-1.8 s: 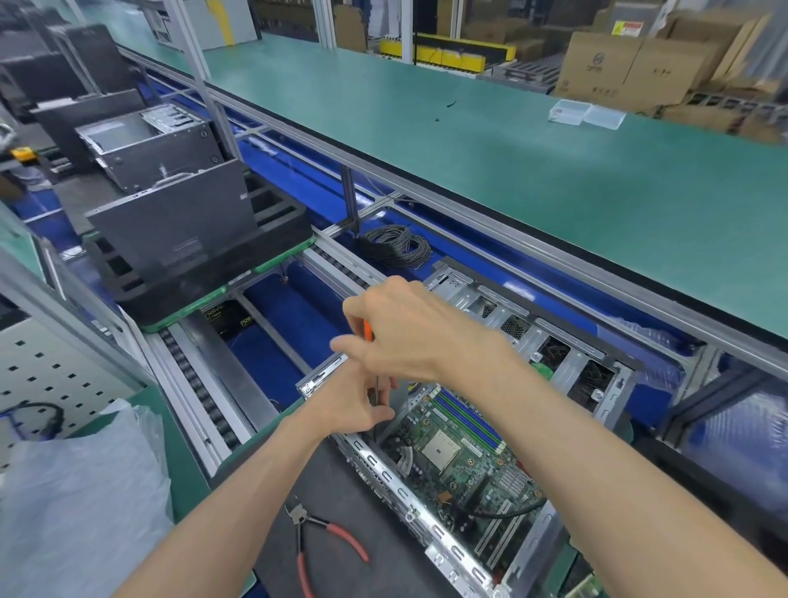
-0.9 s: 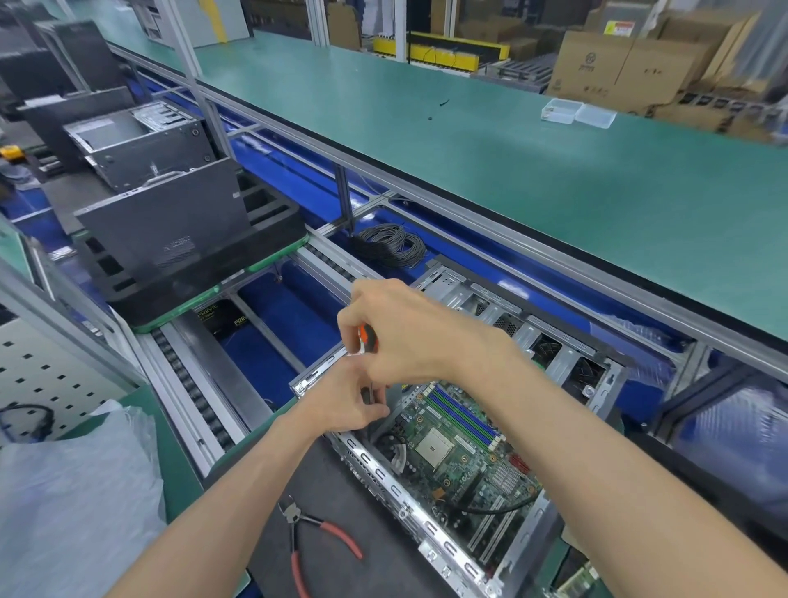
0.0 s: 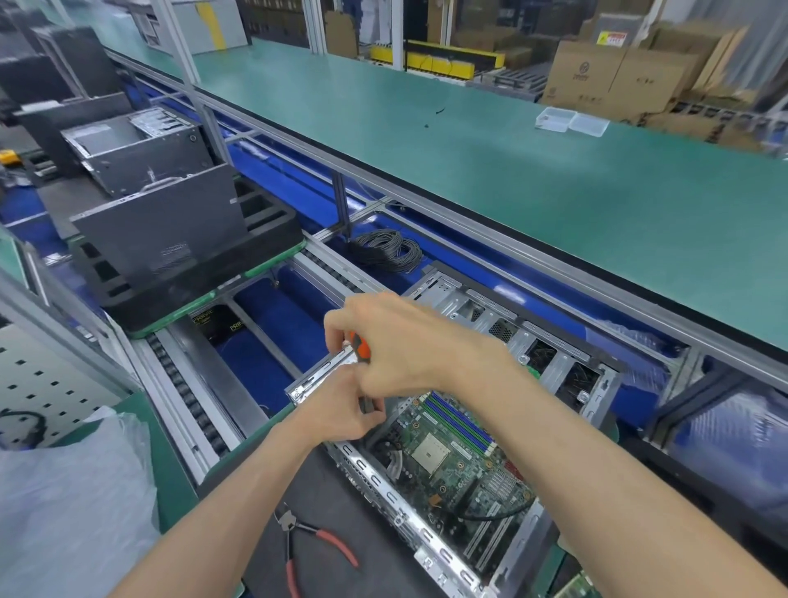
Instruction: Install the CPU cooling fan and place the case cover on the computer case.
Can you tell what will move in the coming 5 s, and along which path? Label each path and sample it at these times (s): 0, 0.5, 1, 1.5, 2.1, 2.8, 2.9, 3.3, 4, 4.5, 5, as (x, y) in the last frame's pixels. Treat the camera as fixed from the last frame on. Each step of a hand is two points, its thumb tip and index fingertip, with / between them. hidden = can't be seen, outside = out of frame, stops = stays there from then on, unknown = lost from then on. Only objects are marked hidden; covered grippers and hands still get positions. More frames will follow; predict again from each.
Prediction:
orange and gray screwdriver: (363, 354) (366, 352) (372, 350) (369, 388) (371, 365) (374, 376) (371, 370) (372, 381) (373, 346) (387, 344) (456, 295)
left hand: (378, 410)/(377, 411) (380, 415)/(378, 415) (383, 416)/(382, 402) (387, 416)/(377, 411) (398, 407)/(373, 402) (398, 413)/(376, 404) (397, 414)/(373, 410) (395, 413)/(370, 410) (395, 416)/(371, 410) (394, 415)/(393, 395) (392, 420)/(402, 403)
right hand: (354, 368)/(342, 356) (360, 362)/(347, 355) (360, 359)/(359, 356) (332, 348)/(358, 338) (363, 339)/(362, 341) (349, 338)/(380, 332) (354, 335)/(369, 335) (343, 338)/(371, 327) (373, 355)/(360, 332) (369, 383)/(378, 400) (429, 330)/(428, 353)

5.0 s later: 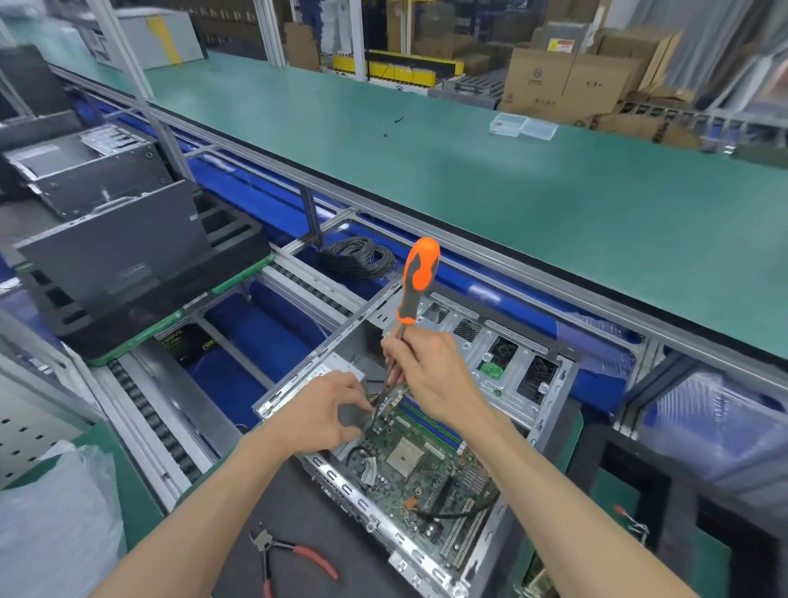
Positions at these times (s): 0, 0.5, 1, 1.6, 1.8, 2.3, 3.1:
orange and gray screwdriver: (412, 300) (449, 291) (455, 302) (422, 345) (433, 344) (430, 358) (428, 380)
left hand: (362, 427)/(371, 409) (409, 438)/(388, 418) (399, 390)/(409, 397) (430, 431)/(424, 433) (431, 447)/(423, 446) (425, 481)/(425, 477) (430, 512)/(431, 501)
right hand: (389, 336)/(388, 358) (424, 327)/(423, 351) (436, 332)/(440, 359) (408, 361)/(425, 364) (405, 345)/(426, 310) (410, 340)/(424, 305) (408, 368)/(427, 338)

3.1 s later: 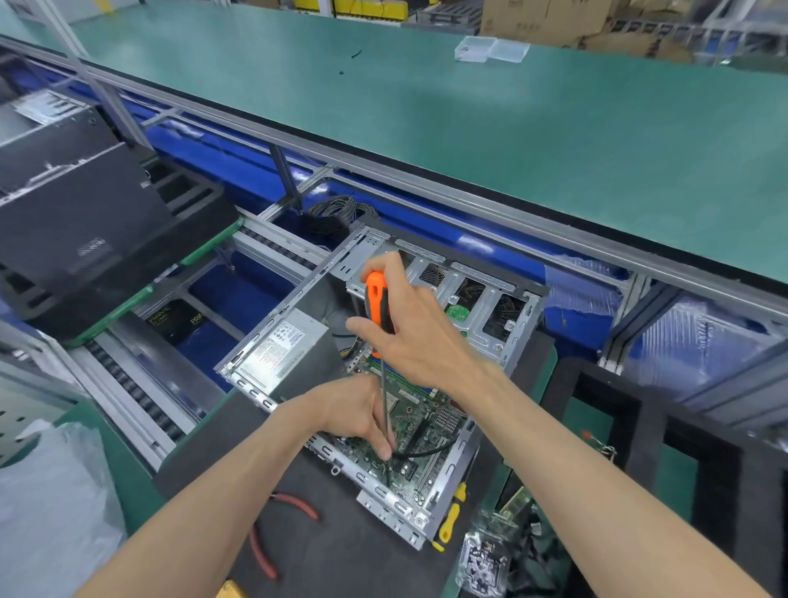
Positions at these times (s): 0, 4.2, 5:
orange and gray screwdriver: (379, 327) (385, 388) (412, 394)
left hand: (395, 454)/(396, 444) (383, 465)/(393, 459) (376, 459)/(383, 461)
right hand: (350, 315)/(366, 281) (355, 411)/(373, 398) (376, 418)/(370, 403)

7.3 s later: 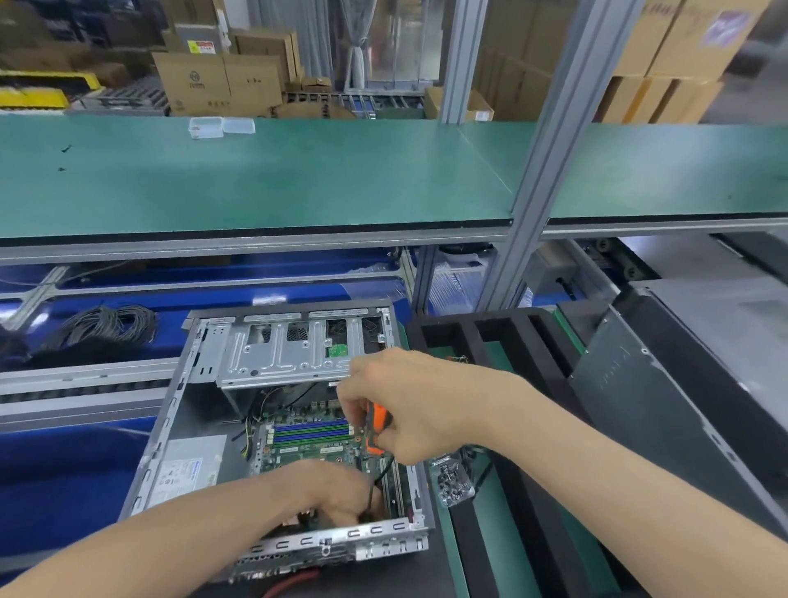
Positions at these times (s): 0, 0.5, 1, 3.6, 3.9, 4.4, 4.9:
orange and gray screwdriver: (378, 428) (376, 421) (381, 430) (409, 400) stops
right hand: (384, 436)/(369, 423) (359, 430)/(369, 410) (347, 405)/(375, 397) (407, 384)/(404, 375) stops

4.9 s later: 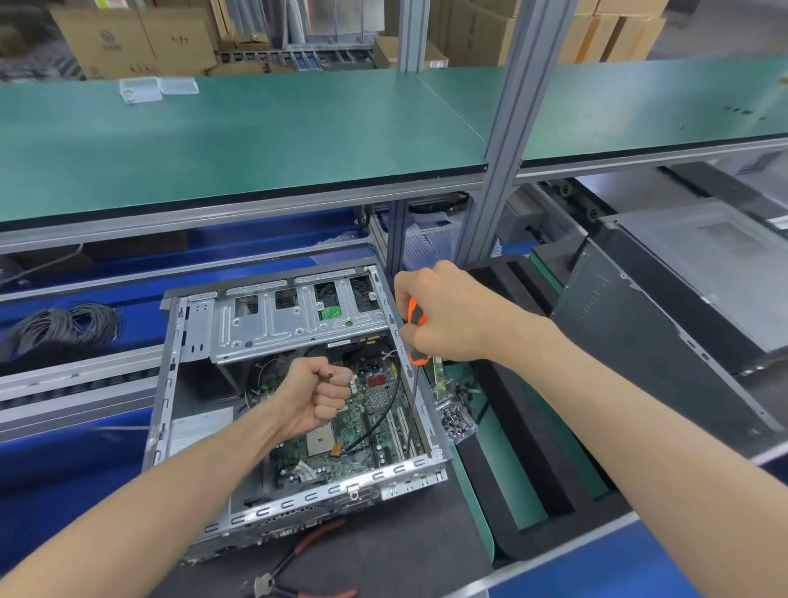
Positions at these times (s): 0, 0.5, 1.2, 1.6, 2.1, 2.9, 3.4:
orange and gray screwdriver: (416, 338) (410, 340) (390, 327) (375, 321) stops
left hand: (335, 382)/(326, 376) (405, 442)/(407, 438) (409, 443)/(413, 439) (405, 437)/(405, 433) (398, 434)/(399, 429) (403, 438)/(402, 435) (405, 442)/(404, 439)
right hand: (412, 322)/(409, 314) (404, 324)/(401, 315) (363, 312)/(375, 283) (350, 316)/(362, 281) (350, 310)/(356, 270) (352, 316)/(347, 275) (355, 319)/(351, 278)

